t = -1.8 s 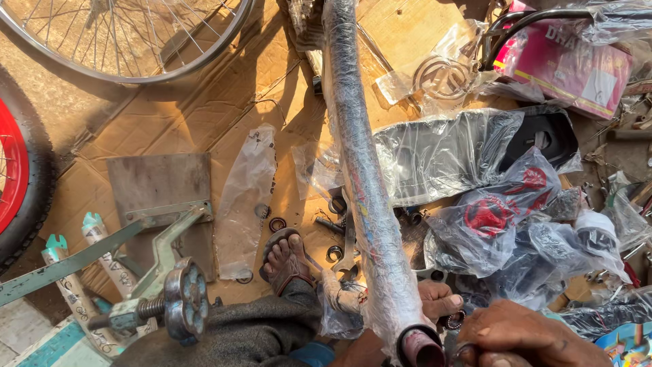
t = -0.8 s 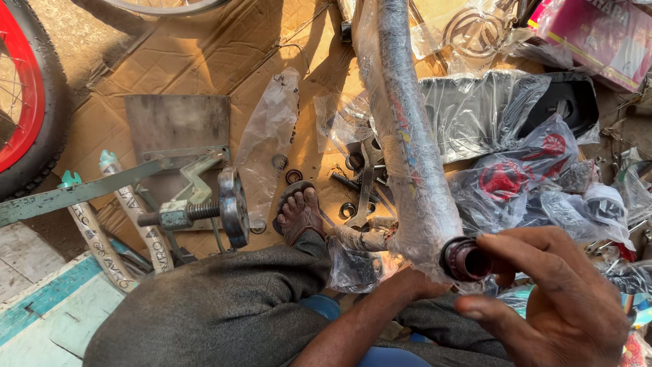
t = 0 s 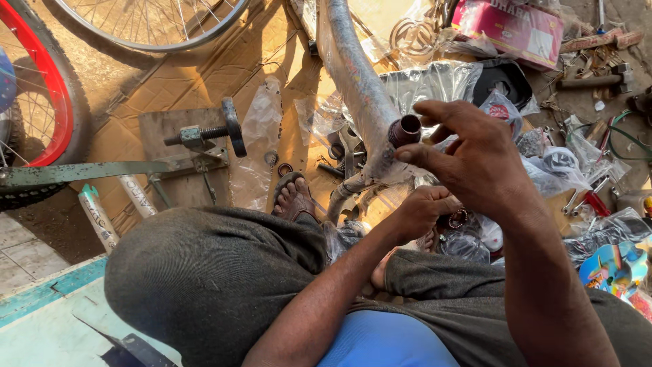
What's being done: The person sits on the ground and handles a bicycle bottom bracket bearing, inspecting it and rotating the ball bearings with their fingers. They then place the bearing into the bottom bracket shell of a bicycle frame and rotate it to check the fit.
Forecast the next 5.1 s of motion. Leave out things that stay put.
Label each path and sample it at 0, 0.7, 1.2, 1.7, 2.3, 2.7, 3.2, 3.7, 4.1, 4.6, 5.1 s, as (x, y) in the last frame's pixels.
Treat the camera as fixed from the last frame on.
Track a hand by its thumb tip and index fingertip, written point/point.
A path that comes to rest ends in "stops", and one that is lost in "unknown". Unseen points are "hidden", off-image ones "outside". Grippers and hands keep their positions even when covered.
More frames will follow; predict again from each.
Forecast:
dark bearing cup with ball bearings: (457, 217) (368, 152) (294, 76) (241, 104) (227, 112) (191, 118) (305, 158) (308, 122) (298, 131) (308, 134) (308, 134)
dark bearing cup with ball bearings: (284, 169) hidden hidden hidden hidden (293, 219) (437, 207) (535, 176) (530, 158) (455, 203) (322, 250)
left hand: (458, 199)/(467, 205) (328, 126)/(358, 146) (230, 58)/(269, 66) (150, 84)/(194, 93) (143, 98)/(184, 95) (86, 122)/(157, 137) (282, 149)/(298, 148) (297, 113)/(304, 121) (292, 120)/(296, 128) (293, 109)/(302, 122) (303, 210)/(331, 217)
right hand: (404, 157)/(418, 110) (433, 209)/(429, 194) (298, 208)/(292, 194) (286, 181)/(288, 163) (284, 185)/(285, 164) (302, 232)/(308, 203) (427, 212)/(446, 193) (506, 187)/(538, 171) (506, 177)/(539, 161) (432, 216)/(461, 188) (316, 243)/(339, 209)

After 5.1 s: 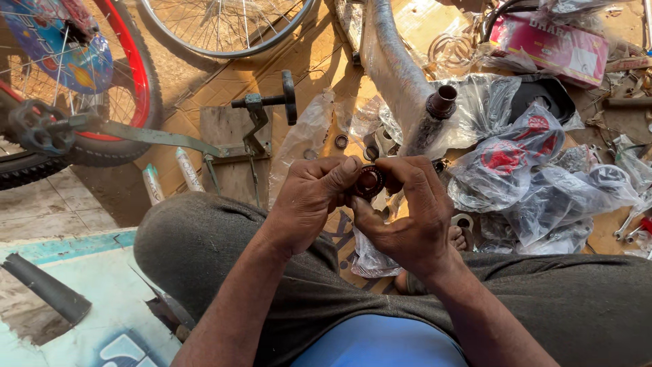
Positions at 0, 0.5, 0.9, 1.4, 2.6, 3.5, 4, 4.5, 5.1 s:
dark bearing cup with ball bearings: (368, 181) (271, 83) (260, 69) (257, 70) (265, 69) (445, 167) (439, 174) (440, 177) (438, 179)
left hand: (349, 162)/(371, 176) (239, 76)/(263, 84) (228, 69)/(250, 72) (226, 71)/(252, 79) (242, 83)/(262, 77) (437, 156)/(441, 168) (438, 157)/(435, 177) (442, 161)/(437, 178) (440, 163)/(435, 179)
right hand: (355, 198)/(381, 163) (327, 177)/(325, 170) (310, 164)/(308, 156) (295, 181)/(292, 175) (329, 172)/(329, 167) (469, 184)/(471, 176) (460, 180)/(461, 174) (457, 181)/(459, 175) (455, 183)/(458, 177)

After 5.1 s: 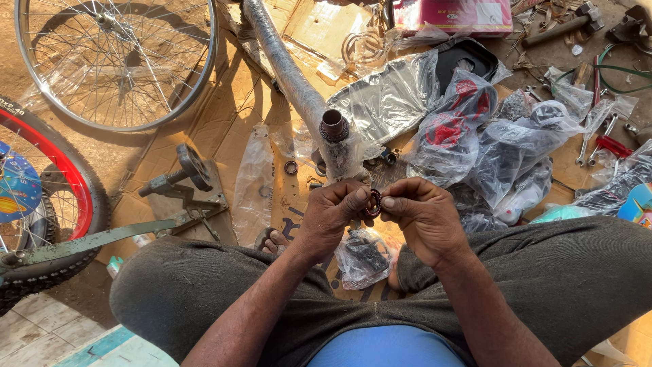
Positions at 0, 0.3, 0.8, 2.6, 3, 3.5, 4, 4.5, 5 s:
dark bearing cup with ball bearings: (373, 203) (370, 203) (370, 203) (440, 173) (482, 144) (343, 126) (316, 141) (315, 147) (314, 146)
plastic-wrapped bicycle frame with fork: (290, 80) (290, 80) (290, 80) (290, 80) (290, 80) (290, 80) (265, 89) stops
left hand: (362, 193)/(370, 203) (354, 188)/(369, 201) (353, 185)/(368, 198) (395, 159)/(402, 158) (335, 183)/(337, 176) (339, 159)/(293, 119) (343, 160)/(308, 124) stops
right hand: (392, 198)/(393, 191) (392, 199)/(391, 191) (390, 196)/(389, 188) (456, 194)/(439, 162) (504, 166)/(478, 118) (359, 152)/(328, 106) (332, 152)/(290, 135) (331, 150)/(287, 147) (328, 148)/(285, 147)

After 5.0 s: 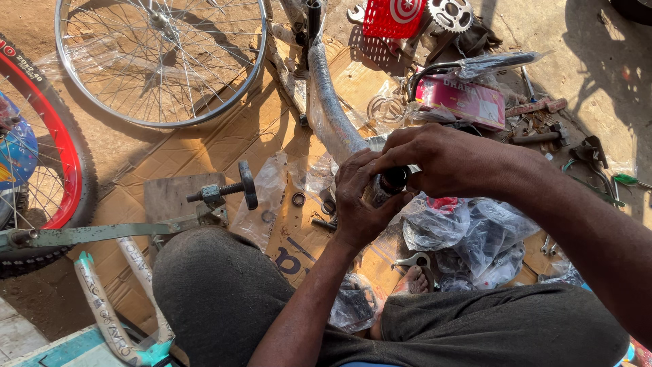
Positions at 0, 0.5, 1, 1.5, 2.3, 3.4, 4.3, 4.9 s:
left hand: (412, 195)/(387, 160) (411, 193)/(388, 158) (409, 191)/(388, 157) (412, 195)/(392, 159) (414, 196)/(390, 159) (416, 203)/(385, 155) (400, 218)/(377, 203) (396, 214)/(376, 200)
right hand: (406, 183)/(366, 171) (398, 192)/(364, 166) (389, 195)/(369, 173) (402, 194)/(368, 171) (404, 196)/(369, 167) (389, 193)/(361, 159) (402, 180)/(384, 156) (392, 185)/(376, 150)

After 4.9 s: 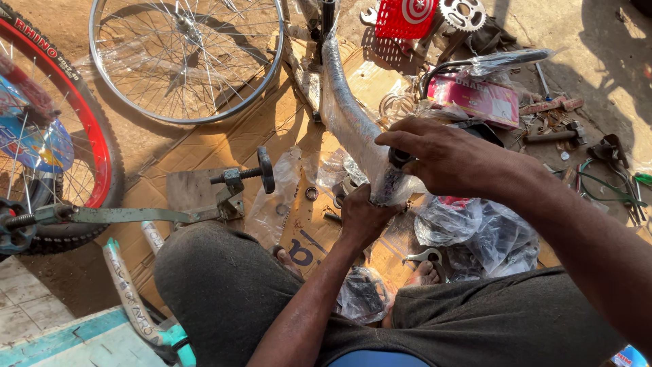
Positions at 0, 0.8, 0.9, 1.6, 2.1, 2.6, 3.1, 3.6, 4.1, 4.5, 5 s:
dark bearing cup with ball bearings: (400, 157) (387, 153) (386, 151) (393, 157) (397, 160) (394, 163) (402, 165) (403, 164) (399, 168) (400, 166) (391, 167)
left hand: (403, 206)/(383, 193) (401, 202)/(383, 193) (400, 201)/(383, 192) (397, 204)/(382, 196) (399, 210)/(384, 199) (398, 205)/(384, 197) (400, 207)/(385, 208) (407, 210)/(389, 203) (404, 213)/(383, 201) (404, 211)/(382, 202) (404, 209)/(388, 200)
right hand: (392, 172)/(376, 140) (386, 170)/(381, 147) (391, 170)/(391, 148) (406, 170)/(397, 141) (375, 168)/(376, 156) (367, 177)/(382, 143) (390, 174)/(383, 146) (392, 181)/(399, 153) (392, 184)/(395, 157) (393, 179)/(388, 149) (374, 178)/(390, 157)

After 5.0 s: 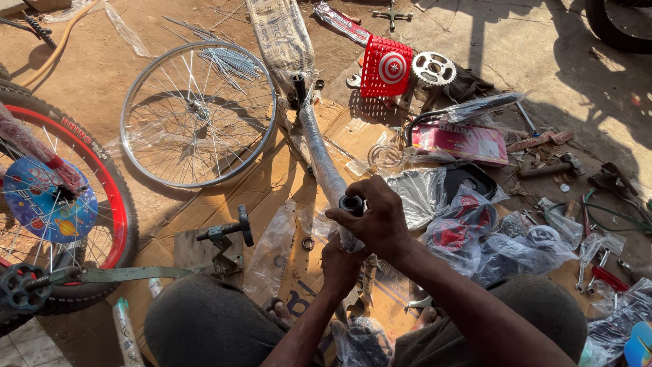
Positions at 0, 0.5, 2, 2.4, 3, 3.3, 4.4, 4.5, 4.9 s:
plastic-wrapped bicycle frame with fork: (323, 163) (322, 162) (322, 161) (312, 148) (319, 151) stops
right hand: (336, 216)/(351, 196) (337, 222)/(336, 190) (362, 236)/(338, 209) (336, 200)/(336, 189) (335, 217)/(328, 198) (341, 212)/(325, 190) (330, 217)/(334, 181) (344, 214)/(339, 182) (324, 215)/(341, 184)

